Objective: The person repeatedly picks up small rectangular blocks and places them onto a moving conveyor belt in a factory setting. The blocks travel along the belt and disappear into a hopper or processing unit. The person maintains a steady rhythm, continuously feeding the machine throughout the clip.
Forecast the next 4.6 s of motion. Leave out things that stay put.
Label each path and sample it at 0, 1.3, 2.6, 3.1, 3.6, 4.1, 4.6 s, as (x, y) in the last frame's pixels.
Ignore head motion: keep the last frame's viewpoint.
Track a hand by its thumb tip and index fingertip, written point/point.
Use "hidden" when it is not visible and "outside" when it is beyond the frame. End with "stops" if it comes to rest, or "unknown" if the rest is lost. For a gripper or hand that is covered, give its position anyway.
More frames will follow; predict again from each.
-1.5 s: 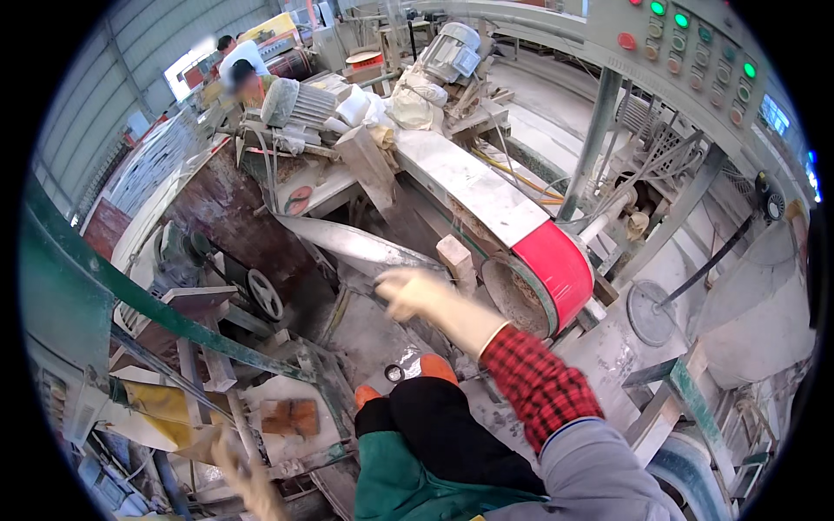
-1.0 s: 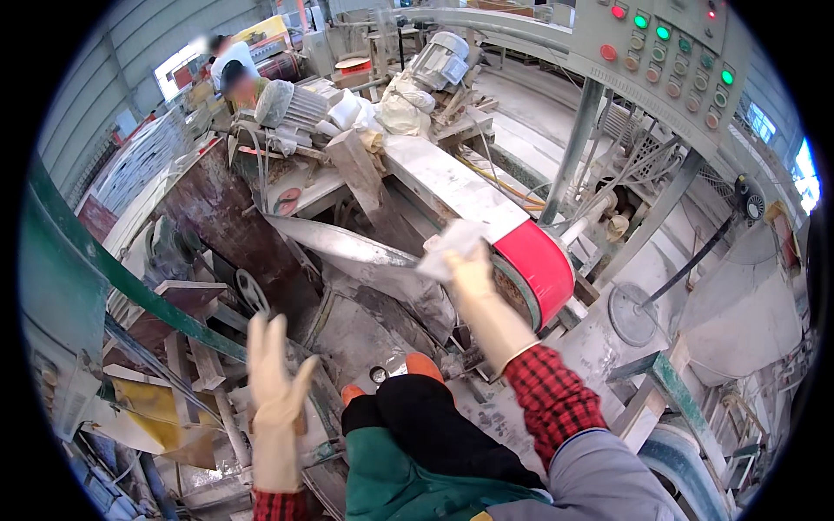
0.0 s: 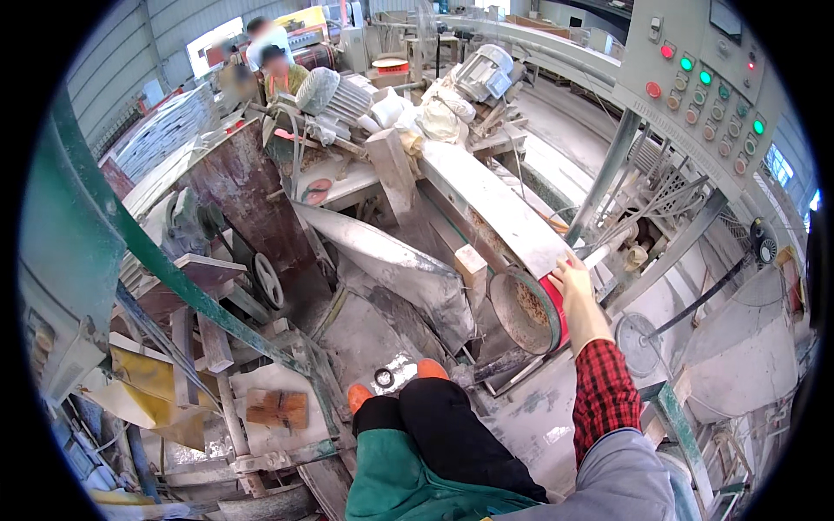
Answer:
right hand: (558, 260)/(566, 251) (394, 334)/(387, 325) (383, 343)/(376, 334) stops

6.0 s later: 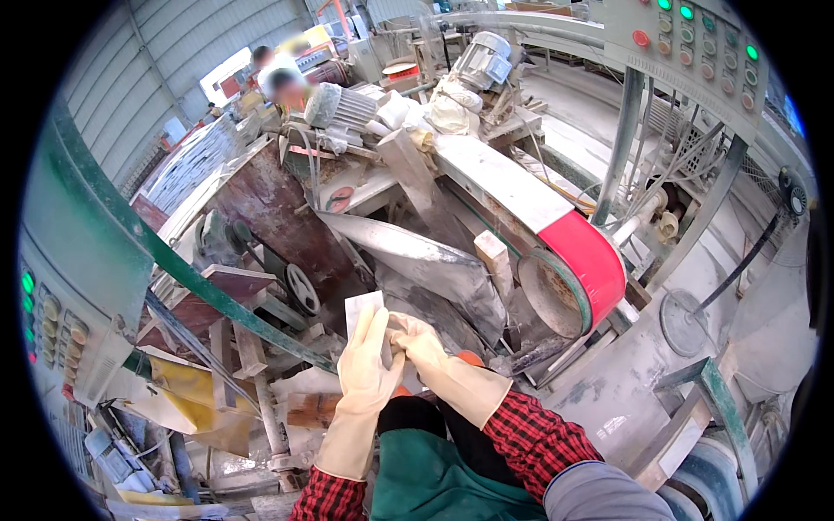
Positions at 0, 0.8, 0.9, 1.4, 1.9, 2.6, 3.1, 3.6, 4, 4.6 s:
small pale rectangular stone tile: (366, 319) (499, 255) (537, 245) (582, 225) hidden hidden hidden hidden hidden hidden
small pale rectangular stone tile: hidden hidden hidden hidden hidden (304, 335) (578, 239) (574, 238) hidden hidden
left hand: (396, 351)/(384, 312) outside/(216, 512) outside outside outside (340, 378)/(302, 337) (249, 503)/(231, 492) (251, 515)/(237, 512) (252, 513)/(241, 512) (254, 513)/(246, 511)
right hand: (385, 333)/(376, 317) (501, 272)/(516, 241) (535, 259)/(554, 235) (577, 232)/(585, 227) (433, 289)/(425, 284) (318, 363)/(312, 331) (573, 247)/(589, 231) (568, 249)/(584, 245) (460, 271)/(454, 260) (412, 356)/(414, 355)

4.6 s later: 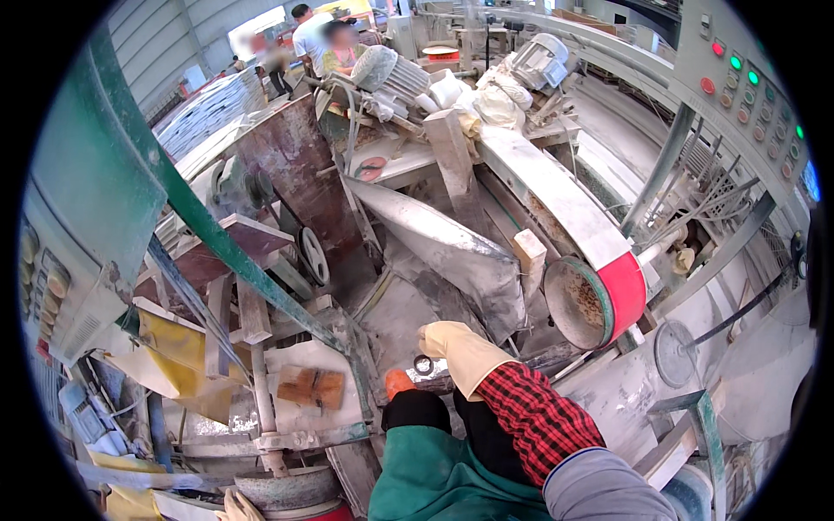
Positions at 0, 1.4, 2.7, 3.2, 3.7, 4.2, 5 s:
left hand: (237, 492)/(227, 489) (244, 499)/(236, 494) (224, 486)/(202, 481) (229, 490)/(213, 487) (233, 490)/(218, 488) (235, 492)/(222, 490) (240, 493)/(230, 490)

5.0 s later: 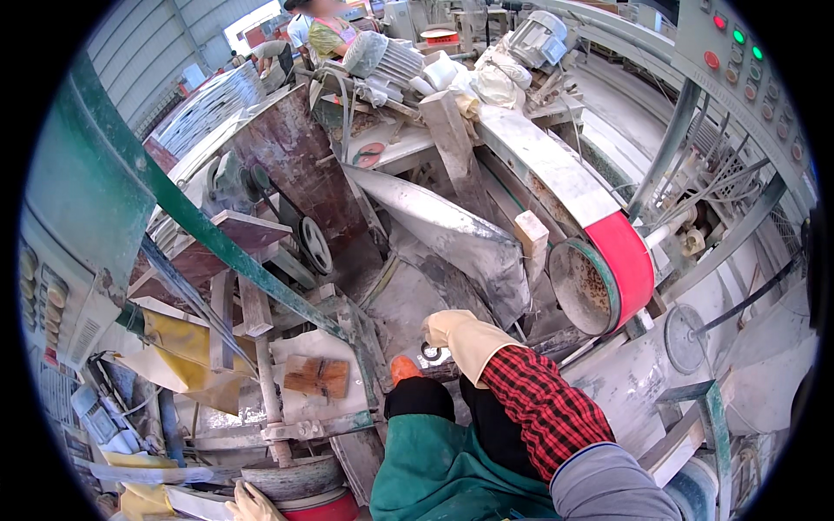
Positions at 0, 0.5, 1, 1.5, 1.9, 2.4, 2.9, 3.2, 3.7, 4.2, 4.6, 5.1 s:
small pale rectangular stone tile: hidden hidden hidden (368, 297) (579, 233) (610, 222) hidden hidden hidden hidden hidden hidden
small pale rectangular stone tile: hidden hidden hidden hidden hidden hidden hidden hidden (285, 385) (568, 236) (606, 240) (613, 239)
left hand: (248, 482)/(238, 479) (252, 491)/(234, 490) (271, 482)/(245, 468) (397, 351)/(373, 305) (240, 473)/(217, 464) (242, 492)/(224, 491) (241, 496)/(218, 487) (245, 496)/(220, 484) (318, 423)/(278, 396) (246, 468)/(229, 459) (244, 477)/(235, 469) (248, 477)/(239, 471)
right hand: (439, 341)/(434, 338) (439, 334)/(433, 331) (411, 318)/(402, 308) (377, 324)/(381, 286) (576, 240)/(598, 218) (603, 221)/(628, 219) (545, 222)/(545, 216) (405, 298)/(395, 286) (293, 406)/(293, 377) (571, 244)/(588, 220) (608, 247)/(617, 230) (615, 240)/(621, 231)

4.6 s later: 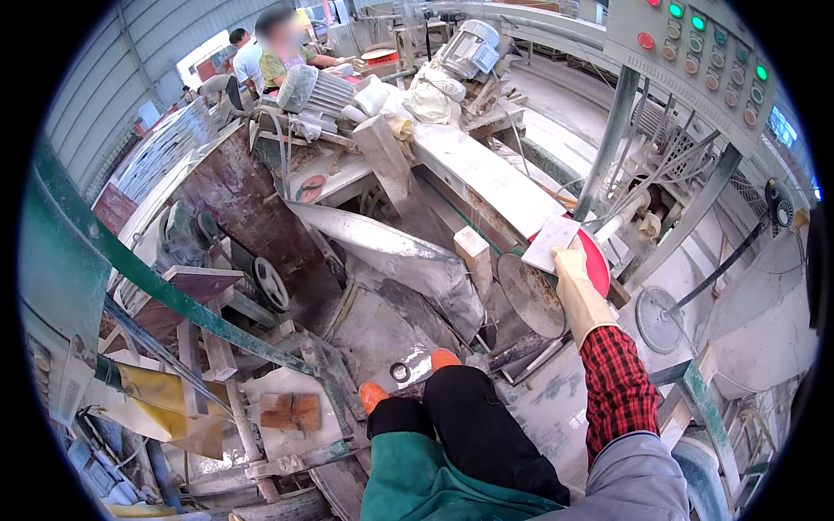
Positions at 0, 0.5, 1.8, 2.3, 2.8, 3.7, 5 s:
right hand: (554, 248)/(561, 230) (561, 240)/(567, 230) (400, 317)/(392, 304) (411, 345)/(404, 339) (400, 353)/(394, 345) stops

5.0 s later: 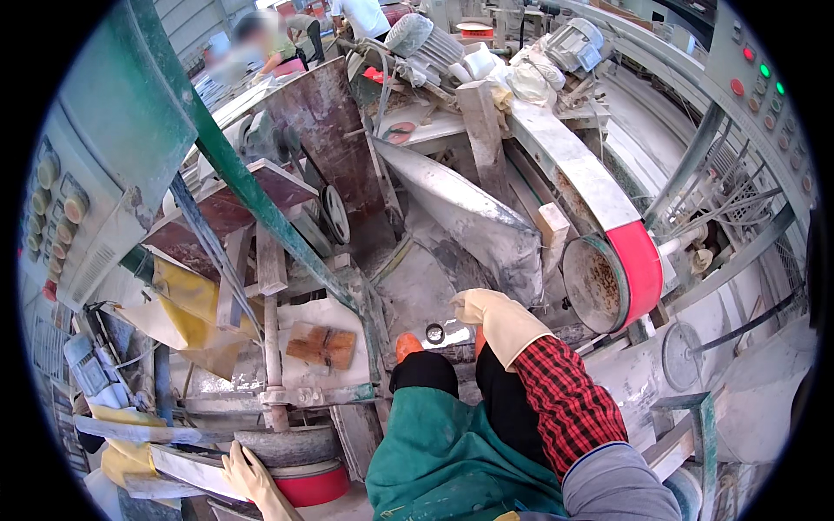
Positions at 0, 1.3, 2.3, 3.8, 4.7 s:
small pale rectangular stone tile: hidden hidden hidden (346, 278) (614, 221)
left hand: (244, 450)/(234, 444) (257, 451)/(240, 443) (271, 453)/(249, 444) (380, 341)/(362, 288) (229, 464)/(211, 468)
right hand: (460, 310)/(454, 302) (458, 311)/(451, 300) (457, 309)/(450, 299) (361, 306)/(359, 268) (613, 234)/(617, 231)

